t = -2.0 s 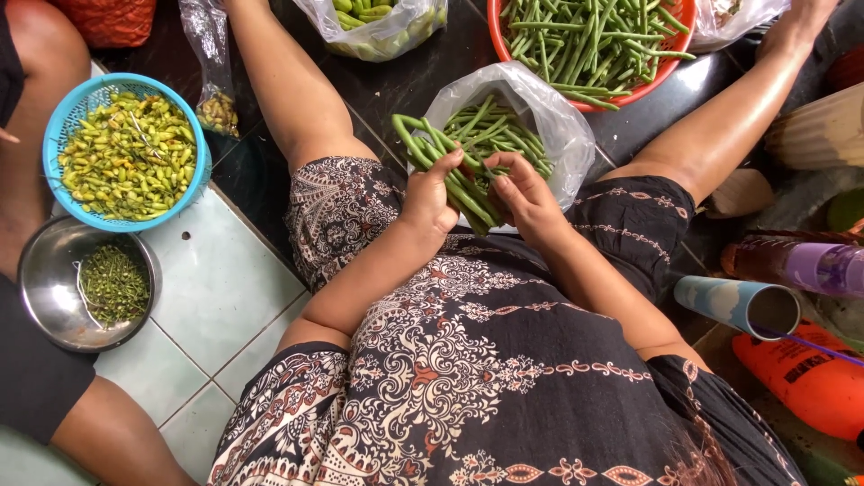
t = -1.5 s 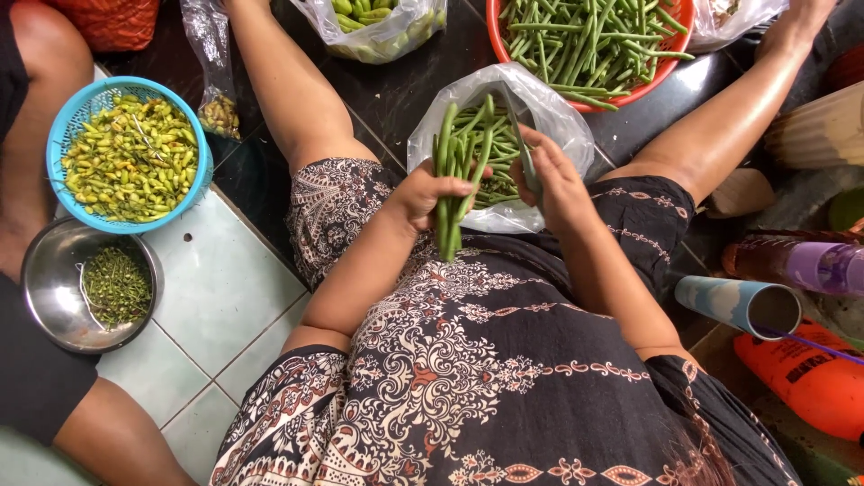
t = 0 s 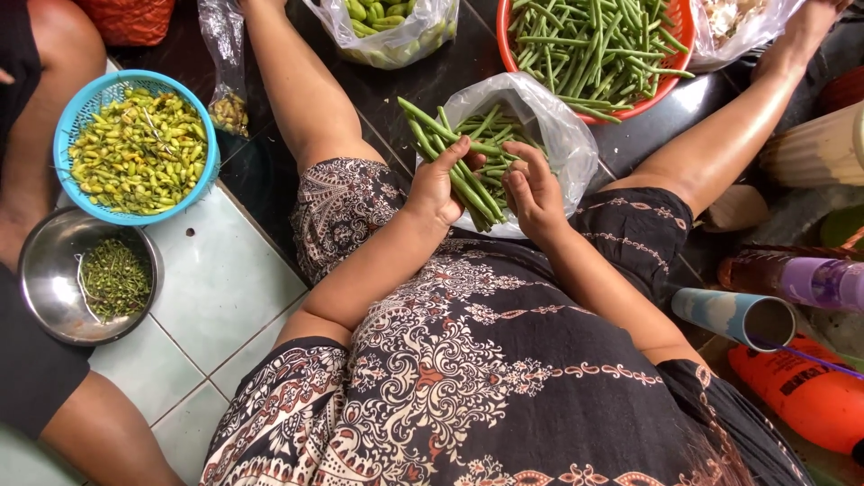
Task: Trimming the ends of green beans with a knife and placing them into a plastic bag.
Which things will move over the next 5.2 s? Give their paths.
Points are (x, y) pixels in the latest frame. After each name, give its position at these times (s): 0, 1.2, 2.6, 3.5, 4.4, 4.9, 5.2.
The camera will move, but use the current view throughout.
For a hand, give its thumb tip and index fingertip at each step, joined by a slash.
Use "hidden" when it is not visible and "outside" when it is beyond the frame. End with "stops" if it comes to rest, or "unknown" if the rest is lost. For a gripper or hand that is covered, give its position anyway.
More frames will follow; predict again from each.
small teal-handled knife: (505, 157) (546, 141) (492, 172) (487, 168) (485, 163) (497, 165) (494, 165)
left hand: (472, 141)/(472, 145) (476, 159)/(469, 158) (466, 155)/(468, 147) (467, 148)/(459, 150) (468, 151)/(464, 156) (474, 153)/(465, 161) (475, 156)/(466, 161)
right hand: (518, 172)/(507, 147) (544, 157)/(542, 129) (479, 186)/(487, 132) (506, 178)/(494, 146) (498, 173)/(490, 146) (507, 172)/(496, 155) (506, 170)/(494, 158)

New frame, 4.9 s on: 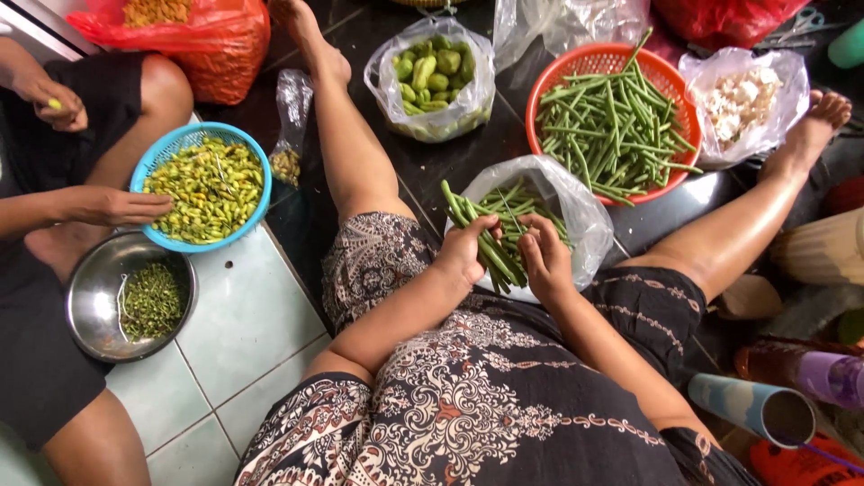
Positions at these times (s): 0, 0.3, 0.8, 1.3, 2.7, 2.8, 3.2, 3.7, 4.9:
bunch of green beans: (486, 238) (485, 237) (493, 251) (496, 256) (480, 223) (477, 225) (478, 228) stops
small teal-handled knife: (520, 229) (517, 230) (591, 204) (567, 174) (534, 219) (523, 228) (517, 230) (516, 229) (510, 234)
left hand: (500, 217)/(492, 223) (500, 221)/(492, 224) (514, 247)/(511, 238) (523, 257)/(521, 250) (495, 204)/(493, 204) (490, 201)/(487, 201) (490, 205)/(483, 209) (489, 210)/(484, 210) (492, 218)/(490, 207)
right hand: (529, 236)/(520, 221) (528, 235)/(517, 224) (605, 195)/(594, 183) (562, 193)/(576, 155) (528, 229)/(549, 188) (534, 238)/(535, 196) (517, 241)/(515, 210) (519, 241)/(516, 211) (519, 242)/(506, 231)

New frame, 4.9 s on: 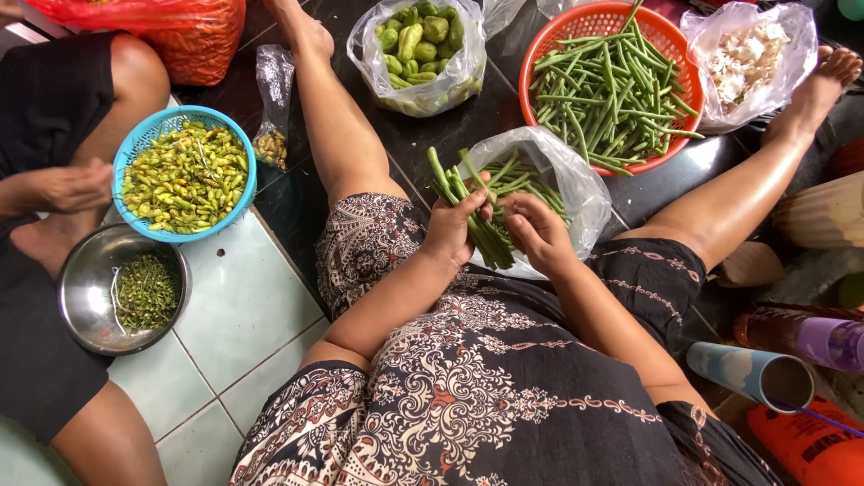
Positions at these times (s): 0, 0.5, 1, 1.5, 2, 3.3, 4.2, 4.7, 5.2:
bunch of green beans: (473, 209) (464, 211) (480, 221) (466, 209) (460, 196) (472, 200) (479, 202) (480, 208) (483, 225)
small teal-handled knife: (505, 207) (543, 174) (518, 210) (642, 119) (514, 196) (525, 195) (525, 191) (542, 205) (552, 170)
left hand: (486, 191)/(484, 180) (484, 197)/(483, 186) (505, 212)/(497, 204) (478, 193)/(481, 187) (467, 177)/(471, 168) (489, 175)/(480, 175) (491, 184)/(486, 179) (504, 203)/(505, 191) (505, 232)/(507, 222)
right hand: (514, 215)/(500, 204) (552, 197)/(546, 171) (493, 227)/(507, 179) (608, 121)/(670, 74) (498, 222)/(510, 168) (531, 210)/(529, 172) (537, 205)/(526, 184) (547, 200)/(535, 185) (540, 197)/(546, 168)

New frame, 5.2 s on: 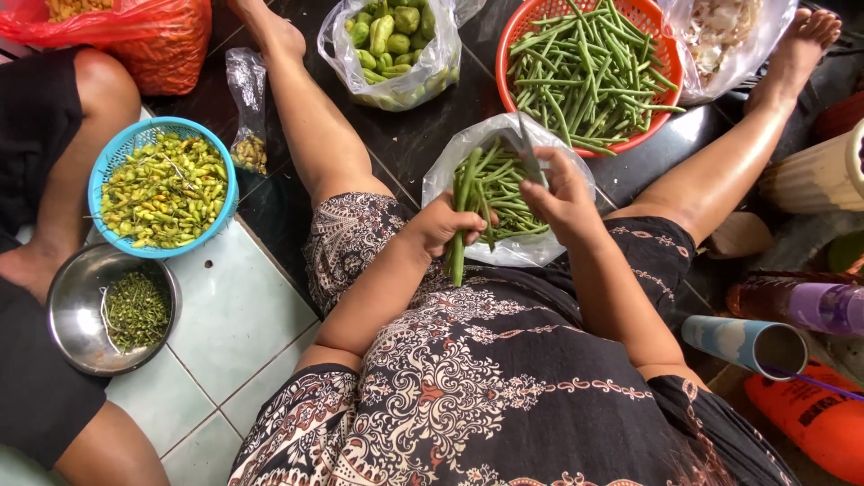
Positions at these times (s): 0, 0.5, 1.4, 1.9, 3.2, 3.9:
bunch of green beans: (466, 219) (473, 229) (459, 190) (455, 191) (453, 196) (469, 208)
small teal-handled knife: (531, 158) (523, 170) (504, 178) (496, 182) (540, 161) (510, 199)
left hand: (489, 223)/(489, 214) (502, 237)/(495, 233) (472, 162)/(465, 166) (470, 165)/(459, 171) (475, 184)/(482, 178) (493, 197)/(490, 195)
right hand: (521, 186)/(525, 156) (508, 195)/(512, 161) (517, 194)/(507, 160) (507, 195)/(497, 168) (534, 175)/(529, 146) (502, 210)/(500, 166)

